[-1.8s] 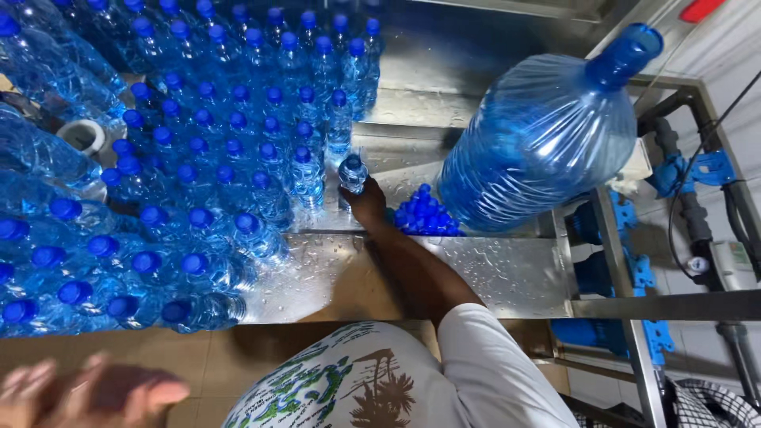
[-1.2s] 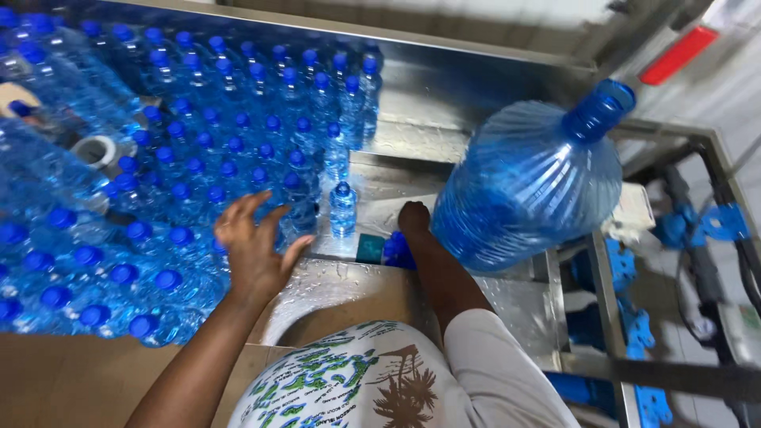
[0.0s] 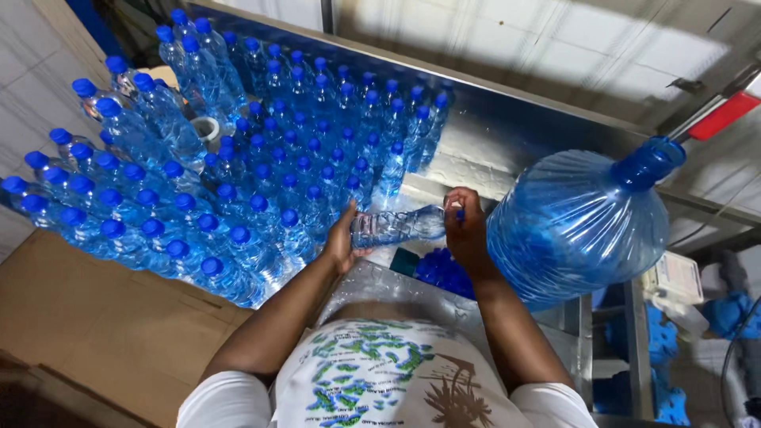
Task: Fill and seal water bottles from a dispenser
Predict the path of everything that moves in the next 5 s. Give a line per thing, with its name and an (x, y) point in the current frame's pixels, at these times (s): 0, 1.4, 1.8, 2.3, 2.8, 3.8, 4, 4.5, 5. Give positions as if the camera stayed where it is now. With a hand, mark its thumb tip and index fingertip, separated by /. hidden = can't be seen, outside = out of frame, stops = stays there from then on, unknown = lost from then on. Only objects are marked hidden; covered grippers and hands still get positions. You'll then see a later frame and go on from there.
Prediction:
small clear water bottle: (398, 225) (326, 250) (278, 279) (271, 273) (266, 273) hidden hidden hidden hidden
small blue bottle cap: (459, 214) (403, 237) (302, 256) (285, 257) (278, 257) hidden hidden hidden hidden
left hand: (354, 199)/(367, 217) (256, 245)/(280, 293) (260, 147)/(270, 144) (252, 174)/(254, 172) (250, 184)/(251, 170) (393, 300)/(409, 287) outside outside outside
right hand: (454, 206)/(452, 195) (422, 228)/(412, 224) (288, 257)/(300, 249) (267, 267)/(289, 242) (262, 272)/(295, 240) outside outside outside unknown

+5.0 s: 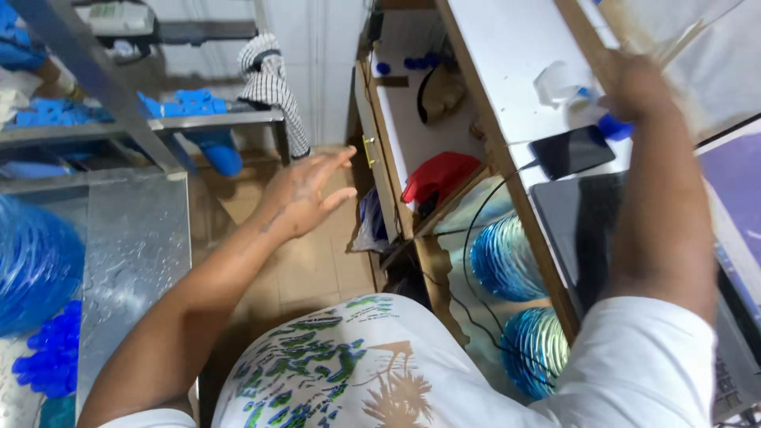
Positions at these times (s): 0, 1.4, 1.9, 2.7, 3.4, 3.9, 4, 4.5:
white roll of stickers: (566, 87) (204, 301) (129, 283) (224, 229) (251, 209) (299, 18) (410, 37) (534, 79)
round light-blue sticker: hidden hidden (141, 273) (221, 218) (265, 200) (362, 119) (361, 134) hidden
left hand: (354, 194)/(354, 148) (190, 275)/(200, 261) (102, 272)/(138, 252) (185, 216)/(232, 211) (248, 191)/(268, 193) (329, 30)/(308, 35) (421, 28)/(404, 44) (560, 65)/(521, 78)
right hand: (599, 106)/(599, 50) (200, 281)/(166, 263) (168, 284)/(153, 277) (239, 222)/(217, 205) (273, 208)/(258, 194) (373, 118)/(367, 116) (369, 132)/(364, 130) (401, 159)/(396, 158)

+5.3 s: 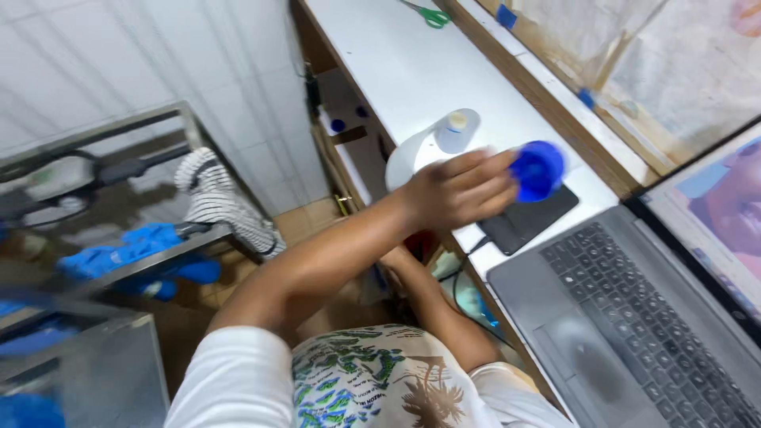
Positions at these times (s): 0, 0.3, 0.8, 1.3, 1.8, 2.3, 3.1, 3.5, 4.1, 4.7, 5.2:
round light-blue sticker: hidden (261, 235) outside outside hidden hidden outside outside outside outside outside
large blue jug cap: (535, 171) (200, 270) outside outside hidden hidden outside outside outside outside outside
left hand: (503, 194)/(511, 190) (178, 274)/(187, 269) outside outside unknown
right hand: (393, 208)/(389, 204) (271, 228)/(266, 225) outside outside unknown

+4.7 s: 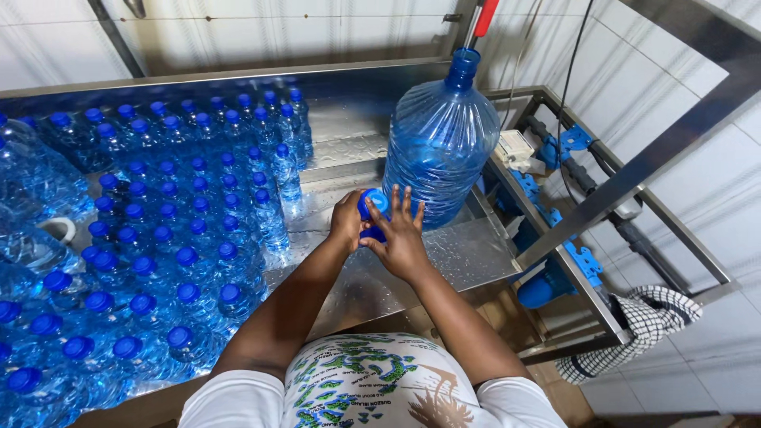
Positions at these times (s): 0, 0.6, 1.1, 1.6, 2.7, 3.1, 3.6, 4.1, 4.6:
round light-blue sticker: (375, 200) (408, 212) (437, 222) (457, 241) hidden hidden hidden hidden hidden
large blue jug cap: (371, 204) (425, 218) (450, 218) (473, 233) outside stops
left hand: (362, 190)/(369, 191) (417, 212)/(415, 204) (443, 239)/(438, 204) (455, 260)/(460, 216) (508, 285)/(519, 230) (452, 239)/(451, 188) (399, 229)/(378, 185) (615, 372)/(635, 347) unknown
right hand: (359, 239)/(366, 198) (450, 212)/(431, 192) (428, 236)/(441, 204) (447, 254)/(461, 222) outside (510, 240)/(510, 236) (413, 260)/(418, 229) (555, 426)/(569, 396) unknown

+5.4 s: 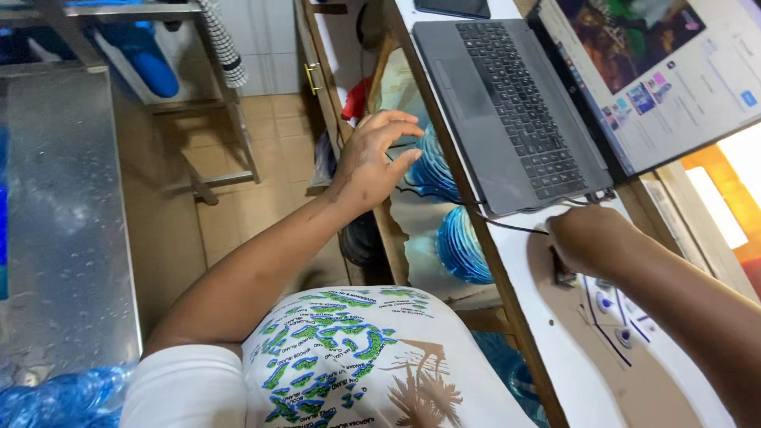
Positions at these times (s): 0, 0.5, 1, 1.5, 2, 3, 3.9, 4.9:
bundle of clear plastic seals: (564, 266) (346, 98) (81, 60) (124, 83) (160, 84) outside outside outside
left hand: (416, 145)/(421, 132) (344, 155)/(302, 39) (81, 91)/(113, 64) (152, 85)/(172, 90) (152, 82)/(195, 104) outside outside outside
right hand: (567, 250)/(563, 243) (376, 102)/(382, 69) (130, 81)/(169, 103) (139, 68)/(132, 63) outside outside outside outside

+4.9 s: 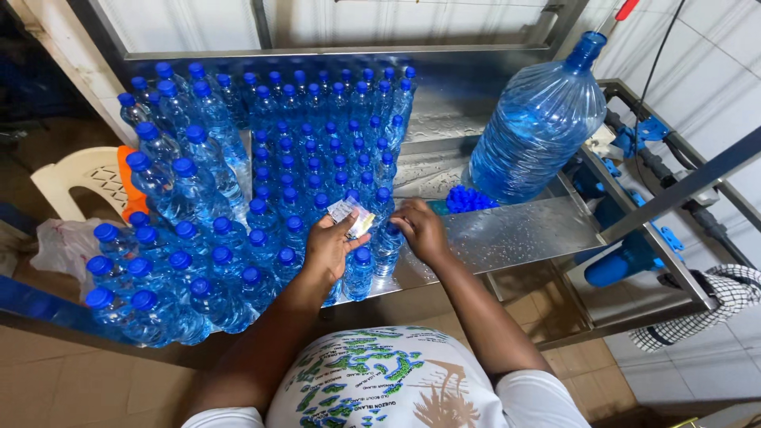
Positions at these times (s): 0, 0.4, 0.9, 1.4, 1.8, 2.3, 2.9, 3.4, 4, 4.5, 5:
bundle of clear plastic seals: (350, 216) (355, 204) (360, 191) (372, 187) (367, 188) (364, 190) (346, 182) (372, 174) (380, 154) (369, 163) (329, 162)
left hand: (355, 211)/(352, 210) (360, 199)/(355, 196) (366, 184)/(359, 184) (384, 179)/(375, 179) (373, 186)/(366, 182) (370, 191)/(365, 185) (355, 174)/(346, 171) (380, 170)/(375, 165) (386, 154)/(384, 151) (375, 163)/(366, 159) (335, 157)/(327, 154)
right hand: (390, 219)/(390, 217) (395, 237)/(398, 219) (387, 251)/(389, 207) (390, 187)/(388, 176) (386, 179)/(387, 174) (394, 191)/(384, 186) (372, 187)/(373, 178) (380, 172)/(384, 165) (399, 154)/(395, 150) (398, 158)/(388, 154) (349, 171)/(346, 171)

